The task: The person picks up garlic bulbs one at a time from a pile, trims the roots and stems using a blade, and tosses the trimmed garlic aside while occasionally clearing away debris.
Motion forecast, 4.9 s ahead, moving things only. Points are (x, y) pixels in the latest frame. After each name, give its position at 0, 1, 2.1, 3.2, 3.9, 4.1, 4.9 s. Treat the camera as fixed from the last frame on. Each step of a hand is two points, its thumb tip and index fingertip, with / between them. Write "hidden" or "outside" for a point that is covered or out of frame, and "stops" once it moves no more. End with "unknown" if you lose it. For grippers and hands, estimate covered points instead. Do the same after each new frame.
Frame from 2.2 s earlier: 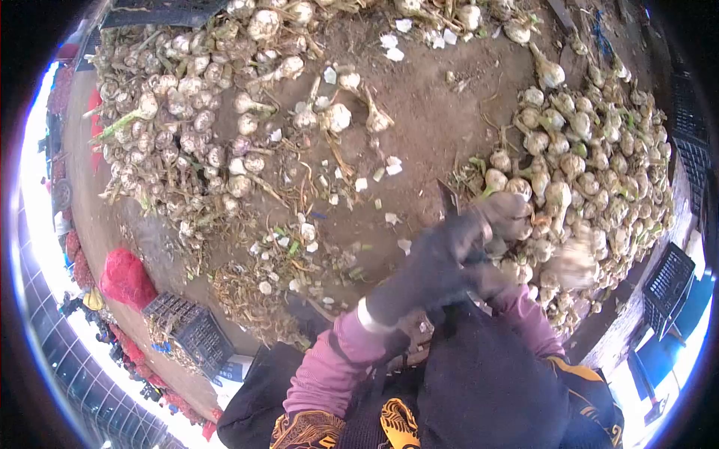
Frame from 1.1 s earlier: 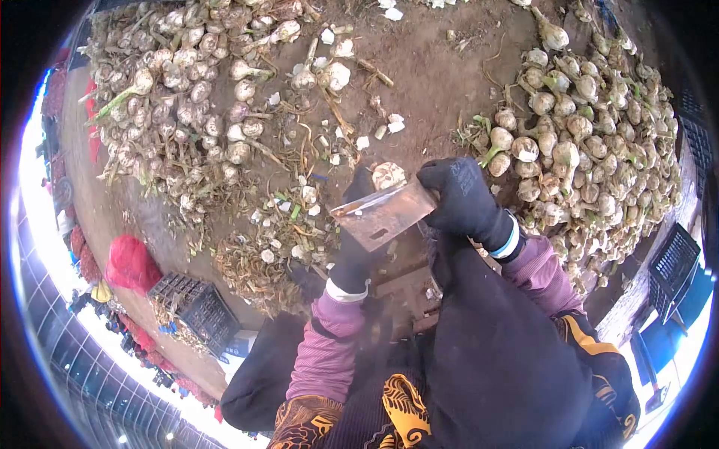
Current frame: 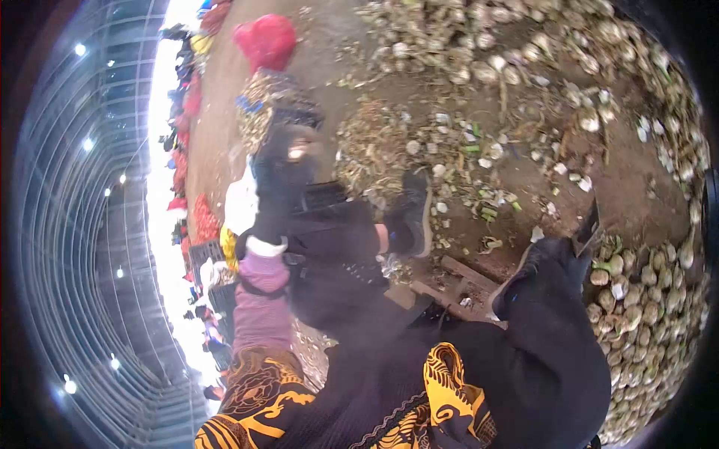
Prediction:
wide metal trimming blade: (588, 228) (591, 274) (580, 210) (558, 208) (584, 223) (572, 238) (588, 245)
garlic bulb with long stalk: (607, 113) (607, 113) (563, 167) (548, 206) (545, 197) (556, 195) hidden
large garlic bulb: (589, 120) (592, 118) (578, 203) (578, 203) (578, 203) (578, 203) (579, 210)
left hand: (315, 153)/(311, 139) (600, 121)/(603, 101) (570, 179)/(574, 164) (555, 227)/(567, 205) (557, 213)/(565, 198) (575, 211)/(584, 193) (576, 227)/(585, 197)
right hand: (566, 240)/(573, 238) (577, 275)/(573, 281) (574, 221)/(581, 216) (561, 230)/(568, 231) (573, 226)/(572, 232) (563, 245)/(558, 253) (579, 253)/(582, 254)

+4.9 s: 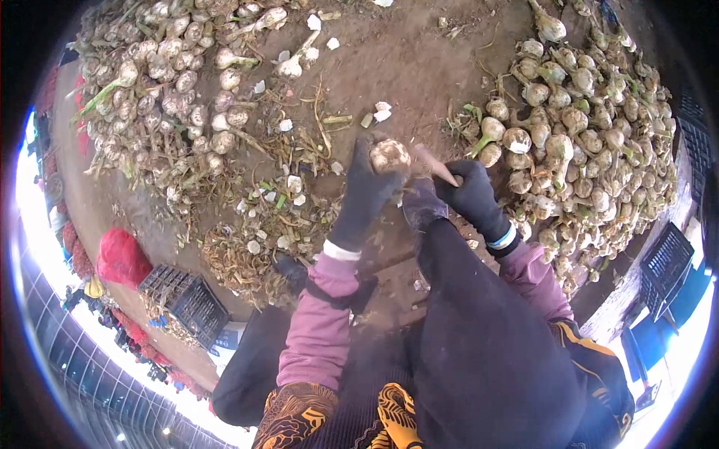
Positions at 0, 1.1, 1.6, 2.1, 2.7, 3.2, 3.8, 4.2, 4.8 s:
wide metal trimming blade: (436, 166) (437, 160) (422, 160) (463, 151) (432, 135) (363, 218) (381, 201) (374, 204) (415, 163)
large garlic bulb: (389, 158) (379, 177) (359, 175) hidden hidden hidden hidden hidden hidden
garlic bulb with pale stem: (291, 67) (291, 67) (291, 67) (291, 67) (342, 117) (360, 175) (367, 186) (366, 181) (334, 179)
left hand: (403, 174)/(382, 138) (393, 191)/(370, 161) (378, 184)/(376, 159) (358, 83)/(346, 50) (357, 124)/(340, 99) (373, 211)/(349, 165) (382, 213)/(360, 182) (383, 212)/(369, 185) (358, 186)/(334, 161)
right hand: (434, 186)/(440, 179) (439, 178)/(448, 181) (417, 181)/(423, 179) (446, 178)/(447, 184) (425, 164)/(429, 164) (396, 209)/(404, 189) (399, 206)/(406, 189) (401, 209)/(403, 183) (415, 190)/(422, 183)

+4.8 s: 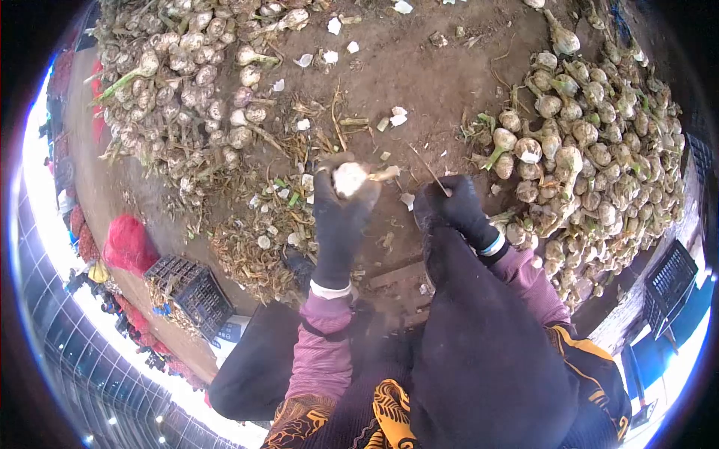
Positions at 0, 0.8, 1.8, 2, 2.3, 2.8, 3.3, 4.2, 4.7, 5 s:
wide metal trimming blade: (428, 168) (470, 156) (466, 164) (464, 164) (464, 160) (439, 170) (355, 226) (412, 176) (455, 157) (456, 155)
white garlic bulb with long stem: hidden hidden (282, 101) (282, 101) (282, 101) (308, 135) (354, 187) (345, 192) (629, 219) hidden
large dirty garlic bulb: hidden hidden (223, 144) (262, 142) (270, 144) (284, 149) stops
left hand: (372, 187)/(350, 162) (352, 126)/(322, 93) (228, 145)/(214, 138) (263, 144)/(250, 135) (289, 105)/(272, 99) (324, 151)/(312, 117) (355, 221)/(363, 198) (358, 206)/(354, 187) (416, 163)/(400, 122) (324, 129)/(305, 102)
right hand: (426, 194)/(434, 188) (455, 185)/(457, 189) (449, 192)/(453, 198) (451, 191)/(453, 197) (449, 188)/(451, 194) (419, 187)/(428, 181) (388, 219)/(391, 198) (398, 189)/(404, 187) (441, 191)/(442, 188) (444, 186)/(447, 189)

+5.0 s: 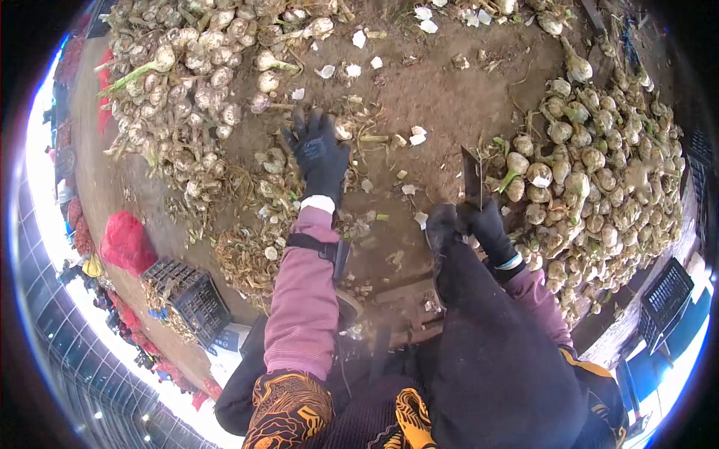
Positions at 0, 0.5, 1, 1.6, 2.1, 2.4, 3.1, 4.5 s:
wide metal trimming blade: (472, 177) (408, 215) (392, 240) (452, 200) (439, 199) (460, 176) (430, 195) (392, 251)
small garlic bulb: (342, 130) (377, 195) (389, 208) (369, 201) (363, 215) (591, 250) hidden hidden
large dirty garlic bulb: (302, 161) (302, 161) (302, 161) (302, 161) (302, 161) (302, 161) (362, 183) (395, 214)
left hand: (344, 144)/(326, 115) (381, 219)/(374, 193) (397, 246)/(393, 225) (391, 217)/(376, 190) (399, 229)/(402, 209) (489, 238)/(480, 198) (364, 210)/(351, 175) (406, 253)/(389, 213)
right hand: (459, 207)/(461, 209) (425, 222)/(431, 208) (417, 239)/(426, 224) (442, 213)/(447, 210) (437, 223)/(444, 213) (461, 219)/(455, 213) (434, 217)/(439, 208) (426, 248)/(436, 231)

